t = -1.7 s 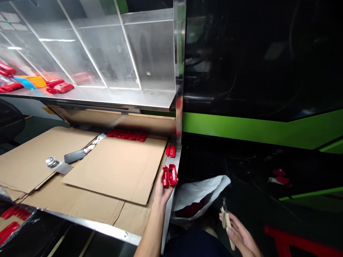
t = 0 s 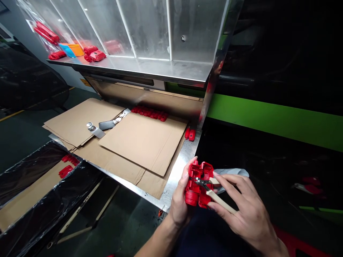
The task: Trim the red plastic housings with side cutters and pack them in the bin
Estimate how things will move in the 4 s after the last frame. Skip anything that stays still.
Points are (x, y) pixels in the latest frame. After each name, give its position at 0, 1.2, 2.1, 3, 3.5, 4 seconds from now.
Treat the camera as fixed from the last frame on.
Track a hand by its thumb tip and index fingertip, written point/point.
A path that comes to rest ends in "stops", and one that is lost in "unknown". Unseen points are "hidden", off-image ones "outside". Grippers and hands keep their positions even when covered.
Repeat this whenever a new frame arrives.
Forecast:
cream-handled side cutters: (211, 188) (221, 186) (220, 180) (218, 178) (216, 182) (219, 184)
left hand: (187, 171)/(194, 158) (187, 166)/(196, 156) (189, 173)/(191, 159) (188, 179)/(191, 161) (189, 193)/(189, 168) (192, 187)/(195, 169)
right hand: (212, 202)/(216, 175) (221, 197)/(225, 172) (219, 187)/(223, 171) (217, 186)/(218, 171) (216, 189)/(215, 175) (217, 186)/(217, 182)

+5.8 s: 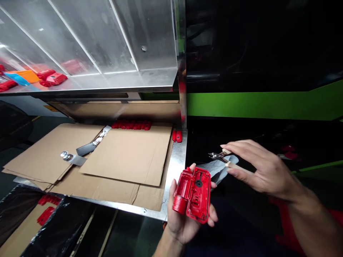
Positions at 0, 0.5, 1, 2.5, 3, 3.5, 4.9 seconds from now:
red plastic housing: (192, 194) (201, 209) (201, 210) (206, 203) (209, 200) (198, 200) (196, 198)
cream-handled side cutters: (222, 157) (228, 172) (235, 192) hidden (232, 187) (248, 170) (200, 184)
left hand: (173, 177)/(198, 167) (188, 176)/(216, 173) (185, 176)/(227, 203) (190, 172)/(219, 174) (196, 171)/(224, 176) (177, 187)/(189, 163) (190, 208)/(182, 177)

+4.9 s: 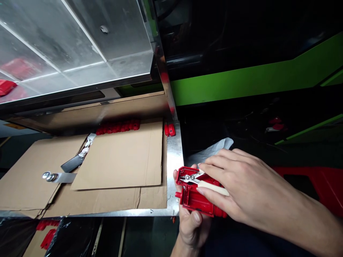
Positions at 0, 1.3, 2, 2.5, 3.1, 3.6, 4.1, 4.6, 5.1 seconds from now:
red plastic housing: (199, 195) (200, 195) (204, 203) (223, 216) (227, 217) (222, 213) (226, 211) (226, 207) (227, 208)
cream-handled side cutters: (200, 181) (202, 182) (217, 153) (212, 166) (215, 164) (219, 174) (212, 180) (209, 178) (212, 179)
left hand: (195, 210)/(181, 174) (198, 212)/(185, 174) (175, 202)/(204, 180) (193, 210)/(208, 171) (200, 216)/(207, 172) (195, 206)/(207, 176) (208, 205)/(214, 182) (209, 199)/(215, 177) (211, 202)/(213, 177)
right hand: (203, 181)/(203, 177) (204, 181)/(209, 184) (214, 168)/(214, 142) (212, 174)/(212, 165) (214, 171)/(214, 168) (215, 174)/(215, 173) (212, 178)/(211, 176) stops

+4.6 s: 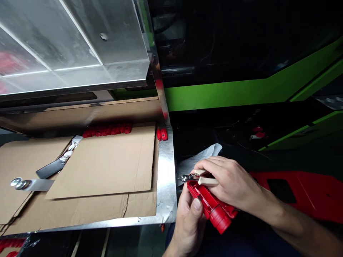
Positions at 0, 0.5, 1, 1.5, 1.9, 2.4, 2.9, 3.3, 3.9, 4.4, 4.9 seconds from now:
red plastic housing: (211, 203) (212, 205) (211, 202) (204, 204) (208, 203) (209, 203) (209, 206) (209, 206) (209, 205) (206, 207) (187, 197)
cream-handled side cutters: (197, 178) (199, 179) (196, 179) (219, 172) (213, 172) (213, 171) (213, 172) (214, 173) (214, 173) (218, 176) (251, 178)
left hand: (196, 196)/(202, 177) (197, 199)/(201, 178) (197, 197)/(203, 180) (182, 207)/(188, 171) (189, 206)/(186, 171) (191, 208)/(189, 169) (191, 211)/(192, 172) (191, 209)/(193, 171) (191, 207)/(192, 173) (188, 209)/(191, 171) (166, 182)/(189, 165)
right hand: (199, 178)/(197, 175) (200, 176)/(197, 175) (197, 177)/(196, 175) (221, 181)/(214, 159) (216, 176)/(208, 159) (215, 175)/(208, 158) (216, 178)/(211, 163) (217, 178)/(210, 162) (216, 177)/(210, 162) (220, 183)/(211, 168) (252, 177)/(239, 174)

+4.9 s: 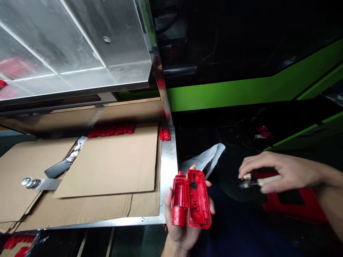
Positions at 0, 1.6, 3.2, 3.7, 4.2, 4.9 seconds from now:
red plastic housing: (190, 199) (185, 196) (197, 206) (198, 206) (200, 206) (203, 205)
cream-handled side cutters: (256, 181) (211, 194) (216, 207) stops
left hand: (169, 184)/(193, 167) (162, 185)/(183, 158) (179, 180)/(209, 167) (181, 179)/(213, 172) (185, 178)/(217, 172) (185, 178)/(211, 176)
right hand: (258, 180)/(243, 177) (232, 199)/(207, 209) (306, 152)/(291, 214) (234, 211)/(213, 206) (231, 219)/(207, 219) (238, 215)/(217, 219)

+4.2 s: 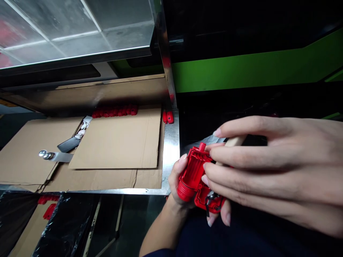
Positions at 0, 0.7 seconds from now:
left hand: (186, 153)/(221, 149) (186, 154)/(214, 152)
right hand: (237, 188)/(208, 188) (243, 187)/(217, 191)

